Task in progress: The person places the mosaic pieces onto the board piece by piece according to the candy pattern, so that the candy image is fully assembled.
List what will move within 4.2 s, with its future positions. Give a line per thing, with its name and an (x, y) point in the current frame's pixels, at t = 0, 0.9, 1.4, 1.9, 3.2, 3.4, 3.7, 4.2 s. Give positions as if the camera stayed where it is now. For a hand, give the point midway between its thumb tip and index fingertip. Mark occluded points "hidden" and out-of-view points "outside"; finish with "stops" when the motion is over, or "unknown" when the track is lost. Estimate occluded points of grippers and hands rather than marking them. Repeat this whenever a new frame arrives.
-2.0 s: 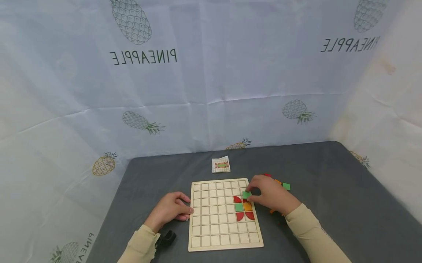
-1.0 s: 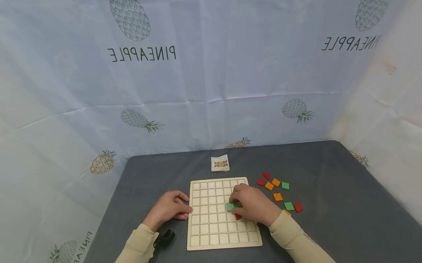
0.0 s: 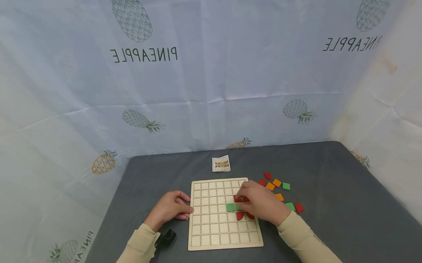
green square tile: (290, 207) (289, 207) (287, 201) (256, 195) (222, 208) stops
right hand: (238, 207) (291, 212) (287, 208) (257, 200) (222, 213) stops

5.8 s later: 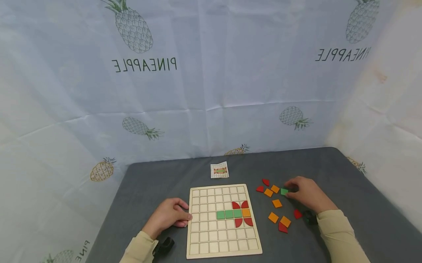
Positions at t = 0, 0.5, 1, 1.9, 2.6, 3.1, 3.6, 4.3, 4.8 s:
green square tile: (284, 191) (284, 192) (275, 190) (219, 209) (212, 215) stops
right hand: (288, 194) (288, 196) (277, 197) (220, 214) (213, 220) (213, 221) (225, 210) (276, 207) (281, 208)

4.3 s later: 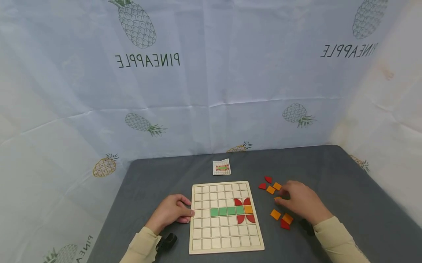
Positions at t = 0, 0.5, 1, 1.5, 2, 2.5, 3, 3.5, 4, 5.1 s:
orange square tile: (279, 200) (280, 199) (274, 197) (244, 194) (231, 201) stops
orange square tile: (288, 218) (288, 218) (288, 218) hidden hidden hidden hidden hidden (287, 218) (277, 210)
right hand: (279, 204) (283, 205) (277, 203) (245, 199) (232, 206) (232, 206) (231, 205) (260, 206) (288, 223) (278, 217)

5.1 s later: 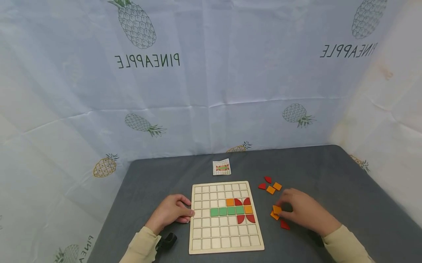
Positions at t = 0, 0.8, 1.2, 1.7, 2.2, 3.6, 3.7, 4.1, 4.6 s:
orange square tile: (277, 210) (234, 216) (233, 218) stops
right hand: (278, 217) (235, 222) (234, 224) (234, 225) (234, 225) (278, 189) (279, 190) (281, 191) (274, 191)

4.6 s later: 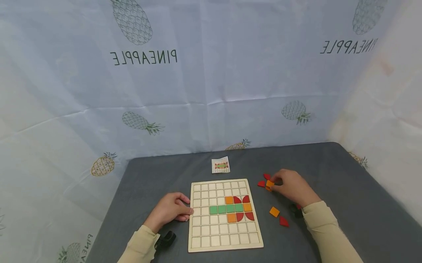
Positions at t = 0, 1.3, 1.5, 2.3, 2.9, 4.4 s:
orange square tile: (270, 184) (222, 199) stops
orange square tile: (269, 188) (269, 188) (269, 188) (269, 188) hidden (240, 198)
right hand: (273, 189) (223, 203) (222, 204) (223, 203) (267, 194) (243, 204)

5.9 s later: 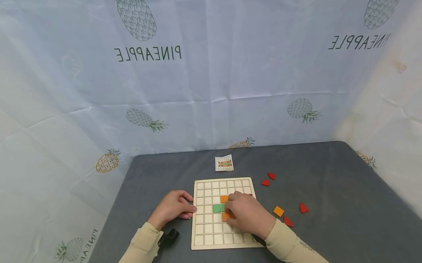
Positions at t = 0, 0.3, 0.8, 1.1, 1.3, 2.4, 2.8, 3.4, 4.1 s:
red quarter-circle tile: (265, 183) (265, 183) (265, 183) (265, 183) (265, 183) (257, 181) (232, 187) (216, 198) (216, 199)
right hand: (229, 222) (228, 221) (229, 221) (230, 216) (238, 204) (258, 186) (234, 193) (218, 202) (218, 203)

